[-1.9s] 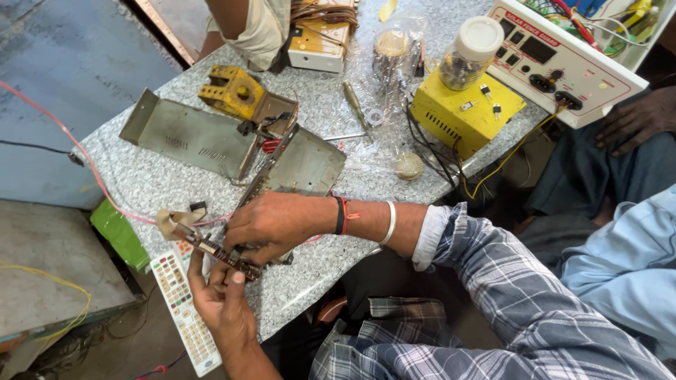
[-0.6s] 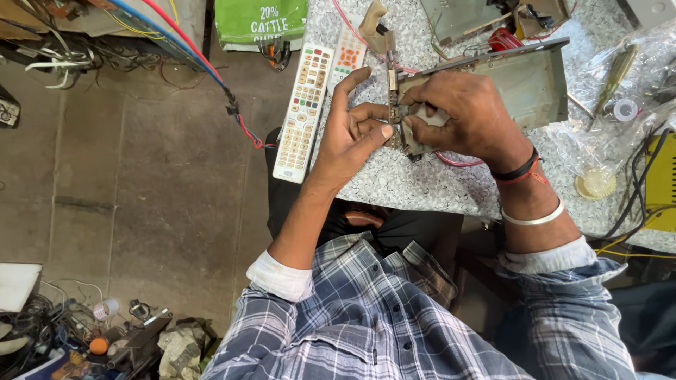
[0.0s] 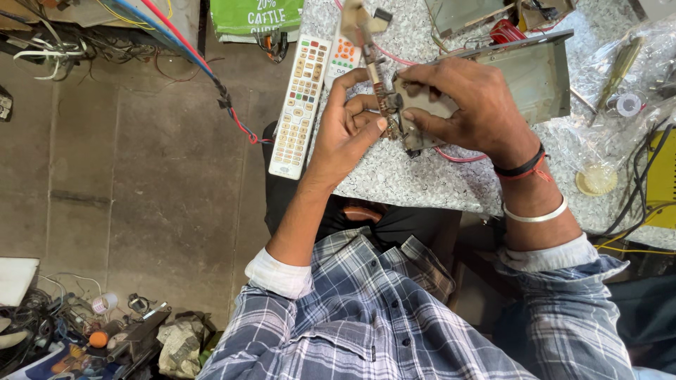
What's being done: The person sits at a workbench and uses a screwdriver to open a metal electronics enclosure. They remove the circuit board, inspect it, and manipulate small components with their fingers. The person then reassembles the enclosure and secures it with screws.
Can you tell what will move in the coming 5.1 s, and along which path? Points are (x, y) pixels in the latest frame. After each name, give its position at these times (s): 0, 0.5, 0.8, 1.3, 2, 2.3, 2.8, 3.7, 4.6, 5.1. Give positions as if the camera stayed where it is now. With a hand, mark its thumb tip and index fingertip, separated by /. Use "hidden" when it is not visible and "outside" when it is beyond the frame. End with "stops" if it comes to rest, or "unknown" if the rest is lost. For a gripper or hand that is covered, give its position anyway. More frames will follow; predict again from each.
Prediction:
narrow brown circuit board with digital display: (380, 90) (389, 94) (385, 92) (377, 96) (366, 99) (359, 104) (354, 105) (358, 104) (362, 111) (361, 110)
left hand: (386, 123)/(370, 75) (388, 128)/(377, 69) (386, 125)/(374, 66) (379, 127)/(365, 68) (370, 121)/(360, 84) (367, 125)/(357, 82) (364, 126)/(352, 82) (368, 125)/(355, 82) (375, 132)/(367, 89) (373, 130)/(365, 86)
right hand: (404, 116)/(405, 80) (399, 117)/(396, 89) (397, 118)/(388, 85) (400, 122)/(390, 90) (394, 133)/(391, 110) (384, 135)/(381, 110) (378, 136)/(374, 103) (379, 139)/(374, 113) (383, 148)/(383, 118) (381, 151)/(383, 117)

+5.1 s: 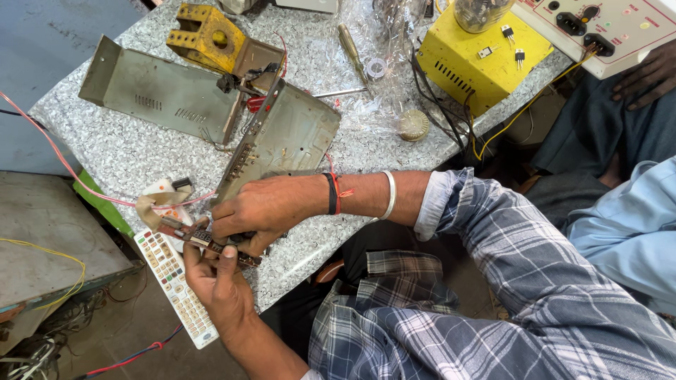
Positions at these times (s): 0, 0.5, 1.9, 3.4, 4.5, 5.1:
narrow brown circuit board with digital display: (210, 244) (212, 246) (210, 236) (229, 227) (233, 226) (236, 226)
left hand: (233, 246)/(204, 221) (229, 251)/(207, 221) (236, 236)/(205, 213) (254, 232)/(221, 207) (261, 235)/(223, 207) (259, 237)/(227, 209)
right hand: (252, 253)/(227, 234) (253, 259)/(230, 235) (242, 241)/(215, 234) (227, 215)/(215, 211) (226, 219)/(219, 211) (228, 216)/(222, 208)

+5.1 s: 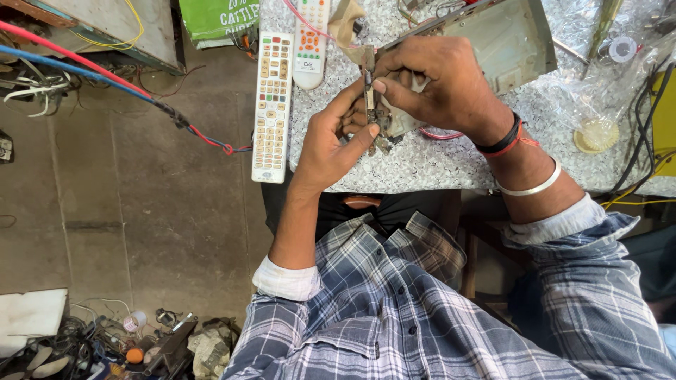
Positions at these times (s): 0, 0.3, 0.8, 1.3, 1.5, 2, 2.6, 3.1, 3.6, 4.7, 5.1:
narrow brown circuit board with digital display: (371, 101) (368, 107) (365, 112) (366, 100) (366, 102) (371, 101) (369, 106) (370, 107) (368, 101) (385, 77) (379, 74)
left hand: (377, 129)/(369, 79) (364, 133)/(377, 93) (353, 135)/(379, 107) (361, 115)/(375, 82) (363, 117)/(375, 85) (369, 117)/(377, 92) (370, 115)/(378, 89) (370, 117)/(376, 90) (369, 115)/(374, 86) (373, 116)/(375, 85) (366, 112)/(369, 83)
right hand: (378, 86)/(381, 73) (383, 78)/(383, 31) (379, 85)/(374, 51) (386, 71)/(386, 39) (380, 84)/(382, 40) (381, 91)/(385, 43) (382, 90)/(380, 43) (386, 86)/(383, 47) (375, 96)/(376, 41) (398, 46)/(411, 6) (393, 53)/outside

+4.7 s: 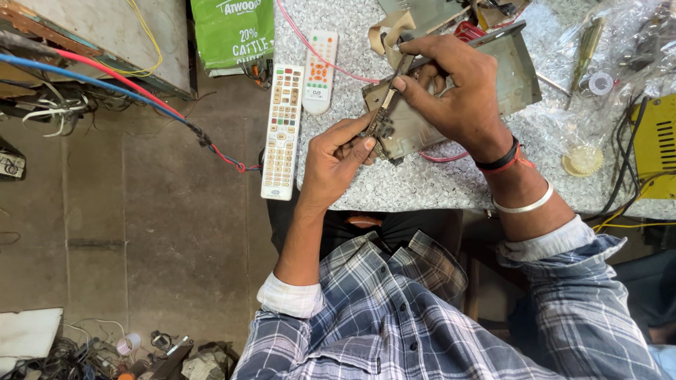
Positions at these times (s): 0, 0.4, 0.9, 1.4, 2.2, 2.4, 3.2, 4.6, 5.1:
narrow brown circuit board with digital display: (384, 107) (379, 104) (372, 95) (373, 96) (373, 97) (373, 97) (377, 88) (379, 78) (379, 79)
left hand: (374, 141)/(375, 114) (368, 138)/(370, 112) (356, 130)/(363, 108) (356, 129)/(364, 108) (357, 129)/(365, 108) (358, 130)/(366, 109) (362, 131)/(367, 106) (374, 143)/(362, 100) (366, 134)/(364, 103)
right hand: (396, 80)/(407, 47) (391, 87)/(408, 35) (382, 127)/(385, 37) (378, 127)/(384, 37) (377, 128)/(384, 40) (378, 129)/(385, 41) (382, 116)/(387, 47) (386, 103)/(405, 26) (384, 105)/(402, 29)

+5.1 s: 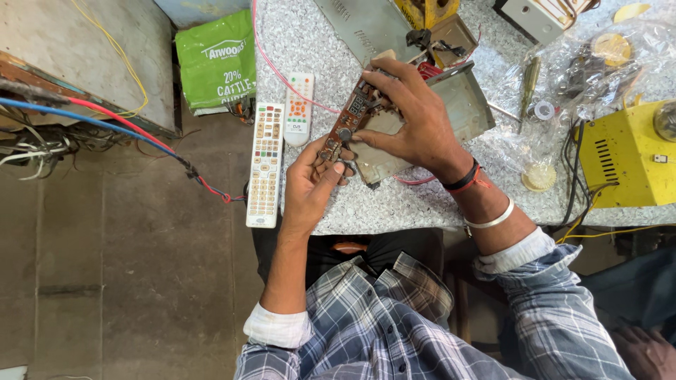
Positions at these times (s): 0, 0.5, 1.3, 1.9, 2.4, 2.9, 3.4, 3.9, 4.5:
narrow brown circuit board with digital display: (351, 115) (350, 118) (348, 122) (348, 123) (346, 130) (345, 129) (344, 130) (343, 131) (342, 136)
left hand: (343, 164)/(339, 136) (341, 167)/(343, 144) (339, 169)/(343, 144) (341, 167)/(346, 145) (336, 157)/(345, 147) (331, 158)/(344, 150) (331, 157)/(344, 150) (331, 161)/(343, 152) (332, 163)/(342, 163)
right hand: (356, 138)/(366, 73) (356, 141)/(362, 79) (354, 145)/(359, 83) (355, 145)/(359, 84) (361, 127)/(360, 81) (359, 130)/(358, 90) (384, 126)/(478, 52) (397, 100)/(505, 33) (383, 100)/(485, 26)

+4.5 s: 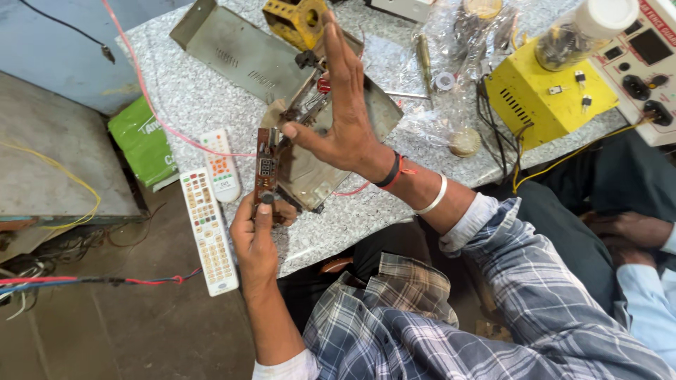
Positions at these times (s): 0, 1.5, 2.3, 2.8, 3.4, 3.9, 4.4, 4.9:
left hand: (264, 202)/(279, 196) (267, 198)/(280, 184) (265, 199)/(277, 182) (265, 200)/(277, 182) (268, 198)/(275, 179) (274, 197)/(266, 175) (276, 198)/(270, 175) (272, 203)/(267, 182)
right hand: (281, 130)/(332, 36) (303, 121)/(317, 42) (281, 145)/(260, 122) (279, 151)/(259, 122) (277, 136)/(270, 84) (281, 148)/(264, 126) (283, 138)/(269, 118) (275, 157)/(261, 126)

